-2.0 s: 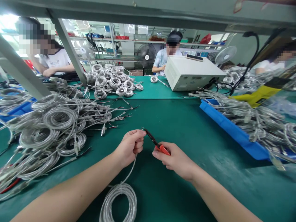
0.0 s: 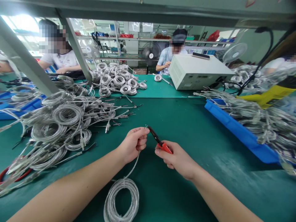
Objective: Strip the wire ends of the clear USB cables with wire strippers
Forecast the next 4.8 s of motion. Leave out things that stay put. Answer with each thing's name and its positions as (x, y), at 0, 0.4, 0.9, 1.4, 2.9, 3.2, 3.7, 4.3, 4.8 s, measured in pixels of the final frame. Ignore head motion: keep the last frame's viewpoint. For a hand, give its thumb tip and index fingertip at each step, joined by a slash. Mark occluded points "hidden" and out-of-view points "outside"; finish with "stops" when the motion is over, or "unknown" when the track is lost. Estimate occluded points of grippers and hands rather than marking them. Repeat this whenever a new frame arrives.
red-handled wire strippers: (162, 145) (170, 142) (165, 146) stops
left hand: (152, 129)/(142, 134) (151, 128)/(149, 131) (152, 129)/(143, 136) (151, 129)/(145, 137) (151, 130)/(147, 135) stops
right hand: (154, 150)/(158, 152) (161, 143)/(163, 146) (158, 147)/(163, 153) (157, 147)/(162, 153) (157, 151)/(158, 152) (156, 151)/(158, 152) (157, 150)/(159, 154) stops

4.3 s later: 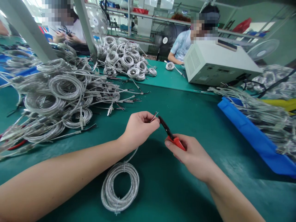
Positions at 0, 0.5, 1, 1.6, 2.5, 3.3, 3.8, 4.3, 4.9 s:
red-handled wire strippers: (173, 138) (173, 138) (176, 131) (170, 136) (181, 138) (168, 136) (173, 134) (188, 133) (179, 139)
coiled clear USB cable: (120, 186) (121, 187) (121, 189) (121, 189) (122, 199) (124, 190) (123, 191) (123, 189) (121, 190)
left hand: (162, 120)/(156, 124) (162, 119)/(156, 124) (163, 121)/(154, 123) (162, 119)/(148, 122) (167, 134)/(158, 132) (164, 119)/(149, 121) (165, 119)/(150, 121) (162, 116)/(154, 120) (165, 119)/(153, 125)
right hand: (164, 141)/(170, 149) (165, 142)/(168, 148) (179, 138)/(173, 131) (161, 138)/(166, 144) (185, 139)/(179, 131) (162, 143)/(164, 143) (169, 139)/(169, 137) (184, 131)/(176, 133) (173, 139)/(166, 141)

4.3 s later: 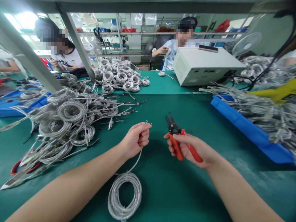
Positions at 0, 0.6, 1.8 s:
red-handled wire strippers: (178, 136) (170, 143) (177, 133)
left hand: (152, 125)/(147, 128) (156, 127)/(147, 133) (157, 127)/(152, 134)
right hand: (174, 134)/(168, 137) (164, 144)/(161, 146) (167, 136)/(169, 136)

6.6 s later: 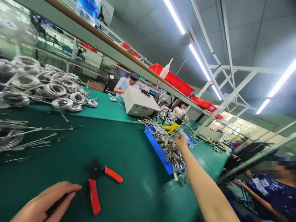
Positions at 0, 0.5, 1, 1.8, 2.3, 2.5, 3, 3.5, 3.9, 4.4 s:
coiled clear USB cable: (178, 138) (143, 144) (51, 212) outside outside outside outside outside outside outside
right hand: (179, 128)/(181, 127) (154, 133)/(149, 131) (80, 174)/(75, 176) (75, 188)/(78, 193) (76, 188)/(76, 193) (75, 189)/(76, 197) (78, 187)/(80, 197) (80, 184)/(78, 193) (80, 183)/(78, 192) (89, 176)/(89, 189)

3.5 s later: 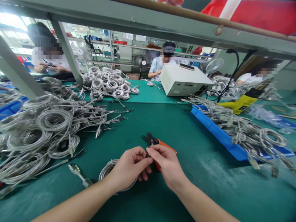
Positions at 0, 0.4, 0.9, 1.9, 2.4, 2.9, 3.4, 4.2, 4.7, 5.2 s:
left hand: (155, 156)/(148, 161) (154, 156)/(154, 166) (153, 156)/(153, 161) (151, 151)/(151, 158) (149, 150)/(148, 159) (150, 146)/(147, 155) (149, 146)/(147, 155) (151, 151)/(151, 162) (150, 150)/(149, 161) (149, 151)/(148, 161)
right hand: (148, 148)/(148, 154) (149, 148)/(148, 153) (154, 144)/(155, 153) (152, 145)/(151, 151) (153, 145)/(151, 149) (153, 145)/(149, 150) (149, 149)/(147, 148) (153, 143)/(151, 147) (149, 147)/(146, 148) (150, 146)/(149, 153)

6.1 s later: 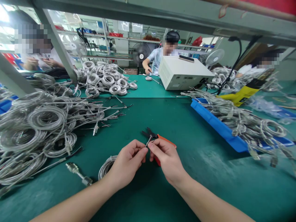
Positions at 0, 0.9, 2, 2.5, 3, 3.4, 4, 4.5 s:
coiled clear USB cable: (111, 171) (110, 172) (111, 171) (139, 163) (104, 175) (103, 175) (103, 177) (101, 177)
left hand: (148, 146)/(145, 153) (146, 143)/(146, 149) (152, 153)/(149, 155) (144, 164)/(138, 167) (152, 147)/(153, 154) (150, 145)/(150, 154) (150, 144)/(149, 154) (149, 142)/(148, 147)
right hand: (148, 142)/(148, 150) (148, 140)/(147, 141) (150, 140)/(150, 146) (145, 146)/(146, 152) (150, 139)/(150, 145) (148, 139)/(149, 145) (152, 139)/(152, 143) (161, 130)/(160, 131)

